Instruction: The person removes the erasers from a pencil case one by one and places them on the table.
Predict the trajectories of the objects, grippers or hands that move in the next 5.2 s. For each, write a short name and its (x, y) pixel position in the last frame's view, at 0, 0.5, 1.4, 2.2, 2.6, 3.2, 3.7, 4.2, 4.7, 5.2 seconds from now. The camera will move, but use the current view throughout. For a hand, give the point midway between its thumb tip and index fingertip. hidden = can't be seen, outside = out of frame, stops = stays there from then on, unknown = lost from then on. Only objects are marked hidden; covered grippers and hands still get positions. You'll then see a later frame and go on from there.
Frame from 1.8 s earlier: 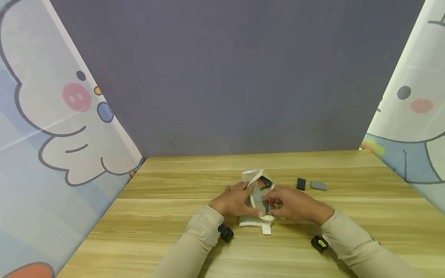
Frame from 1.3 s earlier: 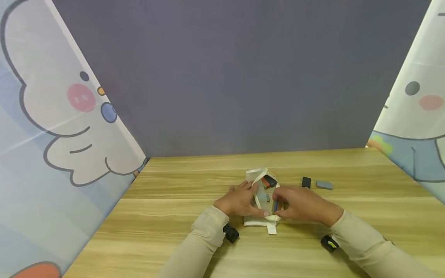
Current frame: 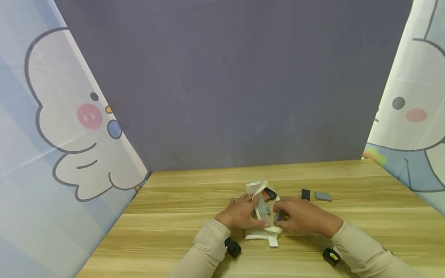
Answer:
orange and gray eraser: (280, 216) (282, 206) (303, 197) (318, 190) (319, 189) (323, 190) (326, 195) (326, 198) (329, 201) (328, 204)
right hand: (276, 225) (280, 212) (298, 202) (316, 195) (318, 194) (325, 195) (331, 200) (333, 206) (336, 209) (336, 211)

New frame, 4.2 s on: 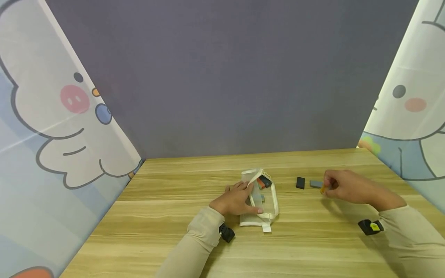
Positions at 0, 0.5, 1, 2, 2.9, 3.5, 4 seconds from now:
orange and gray eraser: (324, 188) (326, 192) (325, 195) (327, 201) stops
right hand: (329, 195) (331, 199) (331, 201) (333, 201) (318, 193) (285, 194) (267, 197)

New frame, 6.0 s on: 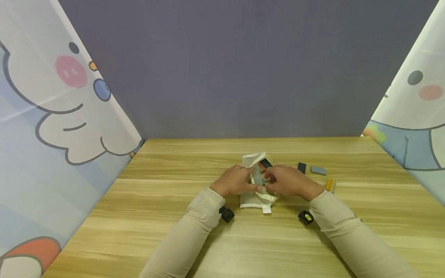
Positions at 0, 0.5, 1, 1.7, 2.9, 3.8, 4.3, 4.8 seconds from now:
left hand: (260, 180) (260, 174) (264, 176) (263, 181) (261, 176) (262, 176) (266, 181) (265, 187)

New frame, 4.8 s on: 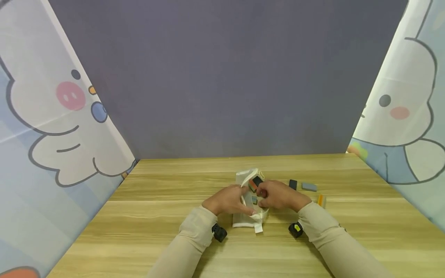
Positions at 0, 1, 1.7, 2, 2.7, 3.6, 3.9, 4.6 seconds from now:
blue-gray eraser with green tip: (254, 200) (253, 200) (254, 199) (256, 199) (257, 196) (259, 192) (260, 190) (264, 187)
right hand: (258, 203) (253, 206) (255, 206) (256, 205) (261, 202) (263, 195) (264, 195) (269, 192)

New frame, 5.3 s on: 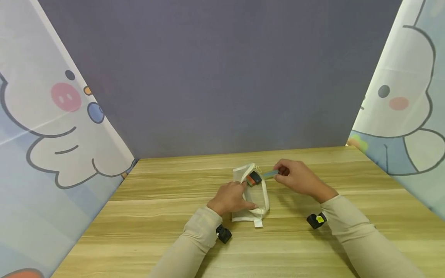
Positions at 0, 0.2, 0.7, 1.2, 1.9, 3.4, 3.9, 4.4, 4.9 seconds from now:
blue-gray eraser with green tip: (271, 174) (273, 172) (276, 170) (284, 172) (295, 179) (303, 190) (306, 195) (305, 191) (305, 191)
right hand: (275, 177) (277, 174) (282, 171) (292, 172) (301, 181) (307, 189) (306, 192) (291, 183) (271, 184)

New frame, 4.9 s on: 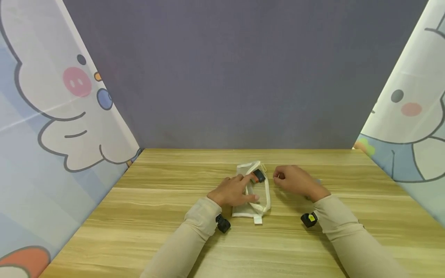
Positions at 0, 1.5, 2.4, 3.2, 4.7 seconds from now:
right hand: (276, 182) (260, 179) stops

